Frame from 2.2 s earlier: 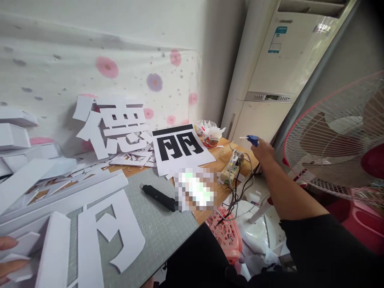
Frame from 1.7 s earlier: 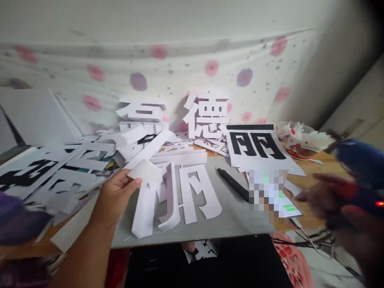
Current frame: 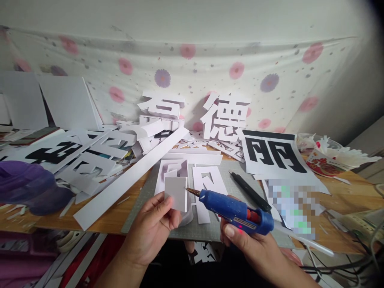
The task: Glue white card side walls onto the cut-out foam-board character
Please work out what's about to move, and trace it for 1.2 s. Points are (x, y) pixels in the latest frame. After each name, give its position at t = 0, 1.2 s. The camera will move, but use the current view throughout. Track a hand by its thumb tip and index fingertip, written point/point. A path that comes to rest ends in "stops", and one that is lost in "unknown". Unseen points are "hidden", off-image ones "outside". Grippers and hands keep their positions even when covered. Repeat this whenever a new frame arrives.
blue hot glue gun: (236, 212) (237, 226)
right hand: (223, 225)/(224, 232) (226, 243)/(230, 246)

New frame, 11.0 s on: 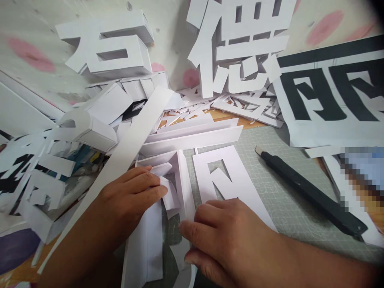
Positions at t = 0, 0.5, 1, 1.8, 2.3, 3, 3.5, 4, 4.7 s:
left hand: (155, 194)/(168, 199) (154, 193)/(168, 197) (158, 190)/(162, 188) (160, 186)/(156, 184) (161, 186)/(156, 183) (163, 189)/(155, 179) (166, 190)/(155, 182) (166, 189)/(154, 181) (172, 196)/(163, 205)
right hand: (186, 261)/(187, 245) (188, 252)/(165, 217) (184, 255)/(165, 211) (187, 252)/(166, 209) (189, 248)/(167, 208) (189, 251)/(171, 222) (191, 250)/(172, 216) (226, 256)/(200, 238) outside

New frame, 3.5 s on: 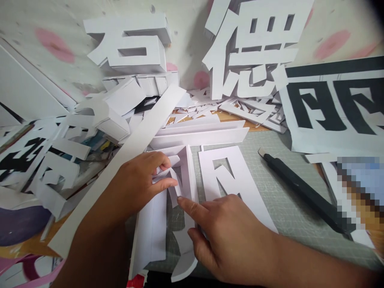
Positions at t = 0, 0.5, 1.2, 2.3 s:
left hand: (174, 179)/(164, 171) (174, 178)/(164, 170) (181, 183)/(171, 192) (167, 172)/(161, 177)
right hand: (195, 232)/(178, 203) (235, 224)/(213, 210) (312, 281)/(289, 270) (299, 274)/(280, 249)

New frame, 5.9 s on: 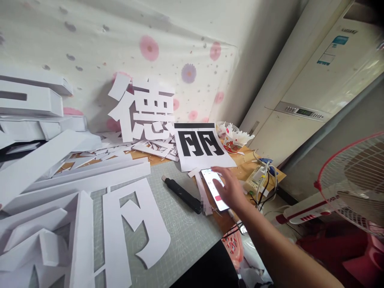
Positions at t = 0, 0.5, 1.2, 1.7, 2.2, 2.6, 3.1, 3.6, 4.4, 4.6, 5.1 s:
small white card piece: (51, 248) (51, 248) (51, 248) (51, 248) (51, 248) (51, 248) (51, 248) (51, 248) (54, 256) stops
black utility knife: (183, 194) (183, 196) (183, 204) (177, 198) (172, 203) (172, 202) (171, 202) (171, 202) stops
right hand: (213, 181)/(209, 173) (194, 218)/(185, 204) (182, 209)/(180, 193) (170, 203)/(177, 185) (166, 207)/(171, 189) (167, 209)/(171, 189) (167, 208)/(171, 189) (164, 206)/(171, 189) stops

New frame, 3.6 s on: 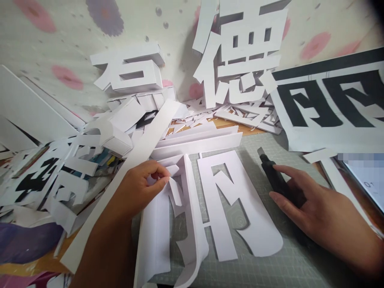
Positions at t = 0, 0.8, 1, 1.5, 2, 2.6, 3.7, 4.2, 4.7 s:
black utility knife: (281, 188) (279, 185) (278, 184) (278, 184) (278, 186) (277, 186) (273, 189) stops
left hand: (165, 178)/(165, 180) (170, 184)/(176, 193) (170, 184)/(177, 193) (167, 183)/(176, 193) (164, 185)/(175, 196) (165, 189)/(180, 192) (169, 183)/(176, 178) (158, 175)/(165, 179) unknown

